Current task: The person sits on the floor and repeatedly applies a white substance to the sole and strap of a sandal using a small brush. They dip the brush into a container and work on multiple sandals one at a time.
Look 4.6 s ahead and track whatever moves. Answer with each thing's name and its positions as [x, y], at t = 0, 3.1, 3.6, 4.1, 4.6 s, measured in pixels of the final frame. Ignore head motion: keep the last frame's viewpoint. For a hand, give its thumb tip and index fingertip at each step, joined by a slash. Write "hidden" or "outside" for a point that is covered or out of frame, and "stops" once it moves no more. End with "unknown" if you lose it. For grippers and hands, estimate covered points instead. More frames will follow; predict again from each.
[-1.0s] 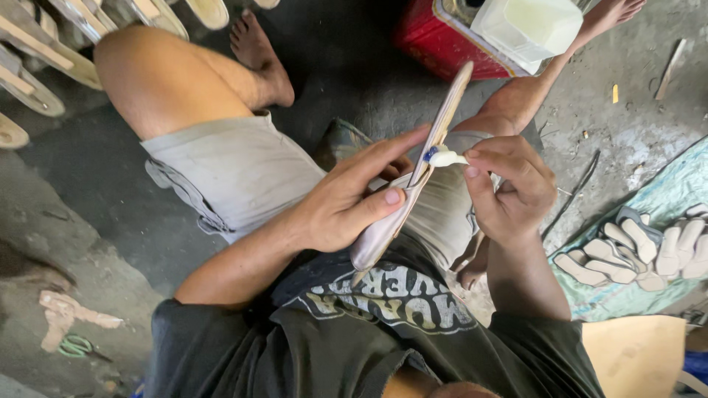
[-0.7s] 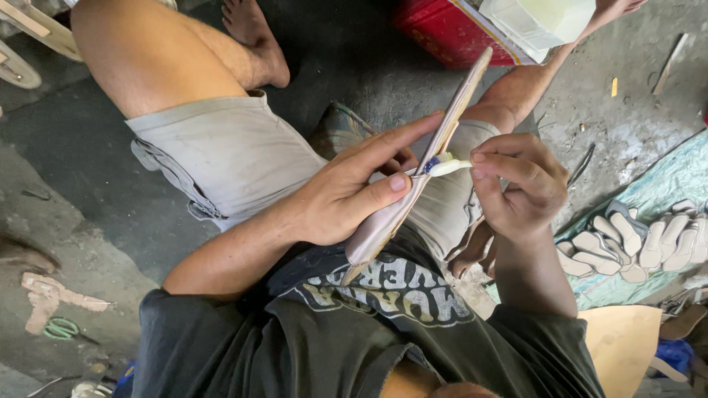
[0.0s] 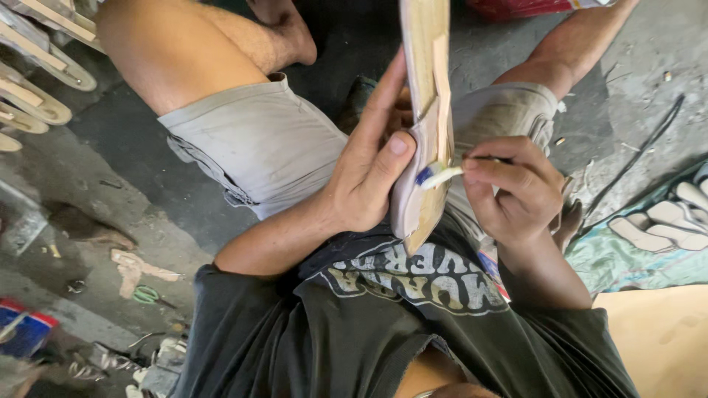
white toothbrush with blue bristles: [451, 174] hidden [539, 130] hidden hidden
tan-soled sandal with pale straps: hidden hidden [408, 157] [396, 170] [403, 135]
left hand: [405, 142]/[398, 64] outside [398, 253]/[315, 48] [359, 149]/[379, 102] [405, 167]/[365, 88]

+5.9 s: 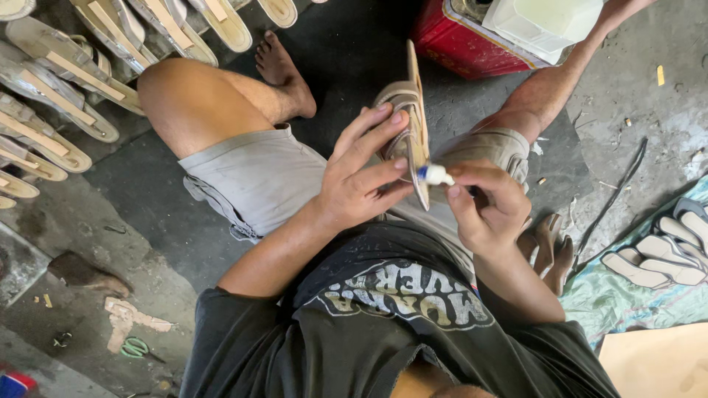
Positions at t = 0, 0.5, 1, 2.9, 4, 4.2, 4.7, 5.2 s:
white toothbrush with blue bristles: [447, 179] [452, 168] [462, 158] hidden [459, 160] [458, 160] [461, 196] [463, 181]
tan-soled sandal with pale straps: [414, 127] [429, 165] [430, 181] [381, 182] [416, 193] [416, 194] [424, 182] [424, 190]
left hand: [419, 186]/[404, 158] [425, 214]/[413, 146] [425, 237]/[417, 147] [348, 130]/[371, 109] [398, 165]/[408, 113] [399, 177]/[407, 116] [420, 233]/[408, 123] [407, 214]/[408, 123]
right hand: [453, 184]/[460, 175] [459, 172]/[470, 166] [470, 165]/[480, 156] unknown

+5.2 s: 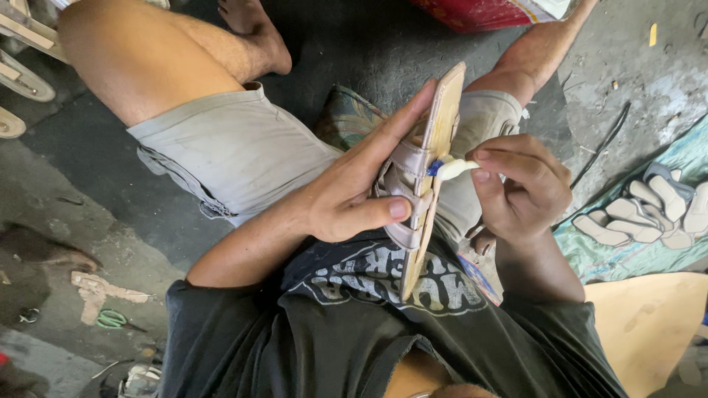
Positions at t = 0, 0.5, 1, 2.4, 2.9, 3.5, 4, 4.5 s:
white toothbrush with blue bristles: [467, 166] [463, 193] [467, 165] hidden [455, 137] [459, 186] [463, 155] [514, 237]
tan-soled sandal with pale straps: [429, 180] [427, 177] [434, 181] [379, 130] [419, 136] [401, 128] [420, 137] [399, 111]
left hand: [409, 208]/[413, 98] [406, 172]/[402, 82] [407, 180]/[406, 86] [362, 141]/[343, 58] [409, 172]/[375, 66] [394, 153]/[354, 55] [410, 169]/[375, 69] [379, 124]/[337, 46]
right hand: [473, 162]/[486, 155] [476, 182]/[482, 176] [479, 163]/[486, 157] [634, 13]/[635, 6] [466, 143]/[469, 134] [470, 176]/[474, 169] [473, 156]/[480, 147] [467, 232]/[491, 199]

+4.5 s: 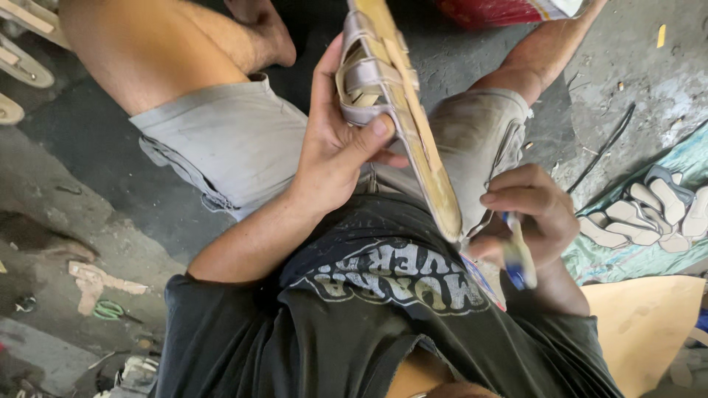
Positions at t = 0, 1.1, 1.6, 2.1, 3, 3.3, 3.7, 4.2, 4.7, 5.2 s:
white toothbrush with blue bristles: [518, 241] hidden [545, 74] [441, 147] [458, 148] [473, 103] [478, 114] [455, 133] [438, 159] [449, 149]
tan-soled sandal with pale straps: [404, 111] [384, 107] [395, 107] [410, 115] [417, 122] [422, 145] [420, 153] [408, 151] [397, 130] [400, 127]
left hand: [384, 124]/[343, 43] [397, 139]/[361, 72] [403, 131]/[374, 104] [405, 137]/[395, 130] [401, 153]/[402, 95] [402, 178]/[424, 110] [399, 186]/[426, 96] [394, 169]/[410, 81] [384, 150]/[389, 60] [387, 154]/[383, 62]

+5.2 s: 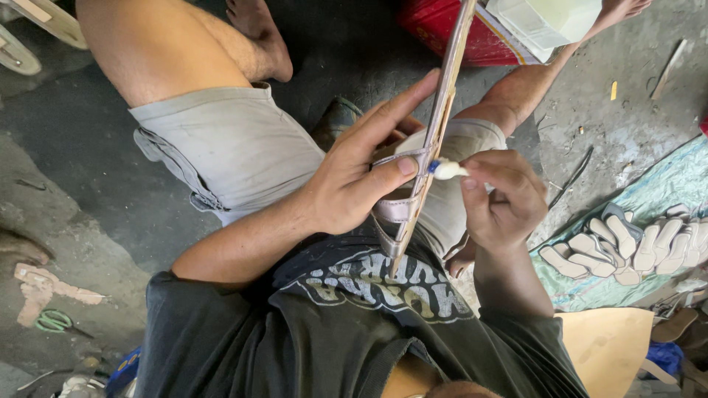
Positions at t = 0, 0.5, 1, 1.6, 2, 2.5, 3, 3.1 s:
white toothbrush with blue bristles: [459, 170] [494, 180] [480, 173] [465, 166] [450, 181] [453, 175] [448, 187] [446, 192]
tan-soled sandal with pale straps: [429, 144] [418, 131] [386, 108] [423, 107] [425, 109] [426, 112] [429, 118] [429, 119]
left hand: [413, 168]/[420, 83] [397, 145]/[404, 77] [370, 122]/[370, 75] [408, 159]/[403, 73] [413, 159]/[404, 73] [414, 160]/[409, 74] [412, 149]/[408, 72] [410, 147]/[408, 73]
right hand: [465, 173]/[473, 168] [508, 175]/[507, 168] [586, 22]/[584, 11] [478, 174]/[480, 163] [459, 178]/[466, 175] [463, 174]/[469, 171] [458, 186]/[465, 181] [457, 189]/[464, 185]

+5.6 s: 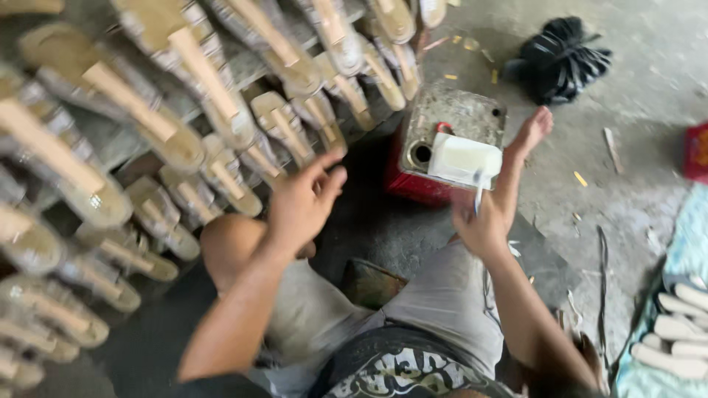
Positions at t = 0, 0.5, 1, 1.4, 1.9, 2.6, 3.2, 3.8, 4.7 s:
white toothbrush with blue bristles: [478, 197] [511, 235] [458, 244] [449, 242] [443, 191] [488, 179] [404, 268] [409, 287] [419, 287]
tan-soled sandal with pale straps: hidden hidden [388, 182] [388, 192] [355, 280] [359, 258] [371, 236] [371, 241] [390, 272]
right hand: [465, 206]/[478, 193] [488, 247]/[493, 251] [433, 249]/[433, 239] [418, 255]/[434, 258] [457, 209]/[455, 205] [501, 186]/[492, 179] [416, 280]/[413, 268] [416, 289]/[416, 280] [427, 283]/[425, 276]

